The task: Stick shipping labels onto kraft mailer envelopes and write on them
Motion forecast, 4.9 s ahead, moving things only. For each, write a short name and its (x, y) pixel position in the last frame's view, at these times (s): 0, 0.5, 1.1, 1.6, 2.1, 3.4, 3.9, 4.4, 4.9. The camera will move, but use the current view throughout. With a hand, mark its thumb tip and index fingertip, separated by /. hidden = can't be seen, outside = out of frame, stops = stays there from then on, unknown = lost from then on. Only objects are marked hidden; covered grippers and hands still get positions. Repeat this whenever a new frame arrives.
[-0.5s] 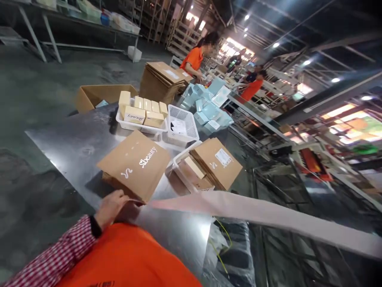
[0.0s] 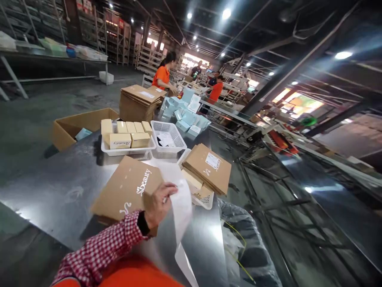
long white label strip: (181, 211) (142, 199) (142, 184) (143, 180) (142, 175) stops
yellow pen: hidden (234, 242) (152, 174) stops
left hand: (153, 190)/(163, 186) (145, 188)/(147, 186) (138, 174)/(141, 166) stops

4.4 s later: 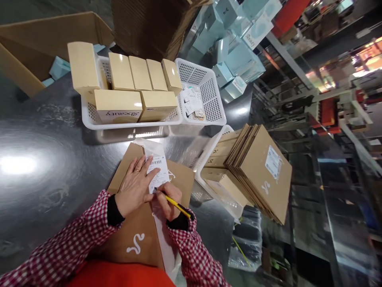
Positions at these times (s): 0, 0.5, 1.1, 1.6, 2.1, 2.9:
long white label strip: (159, 195) (159, 195) (159, 196) (170, 217) (152, 232) (147, 252)
yellow pen: (175, 204) (177, 202) (176, 202) (191, 174) (203, 197) (195, 218)
left hand: (153, 192)/(159, 170) (155, 191)/(159, 169) (156, 192)/(159, 170) (158, 199)/(166, 176) (161, 188)/(166, 186) (136, 172)/(141, 168)
right hand: (160, 191)/(157, 196) (161, 189)/(159, 195) (162, 191)/(160, 197) (180, 165)/(180, 156) (186, 170)/(189, 161) (180, 217)/(176, 206)

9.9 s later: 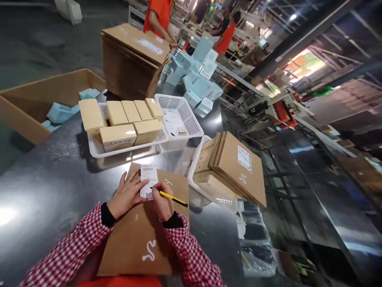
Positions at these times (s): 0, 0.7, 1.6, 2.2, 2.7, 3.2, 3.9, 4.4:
yellow pen: (171, 197) (160, 201) (160, 202) (162, 203) (162, 202) (163, 202) (163, 200) (172, 199)
right hand: (154, 189)/(153, 191) (147, 191)/(145, 195) (146, 192)/(145, 196) (148, 191)/(147, 196) (148, 190)/(147, 195) (148, 191)/(147, 196) (149, 190)/(148, 195) (162, 185)/(161, 184)

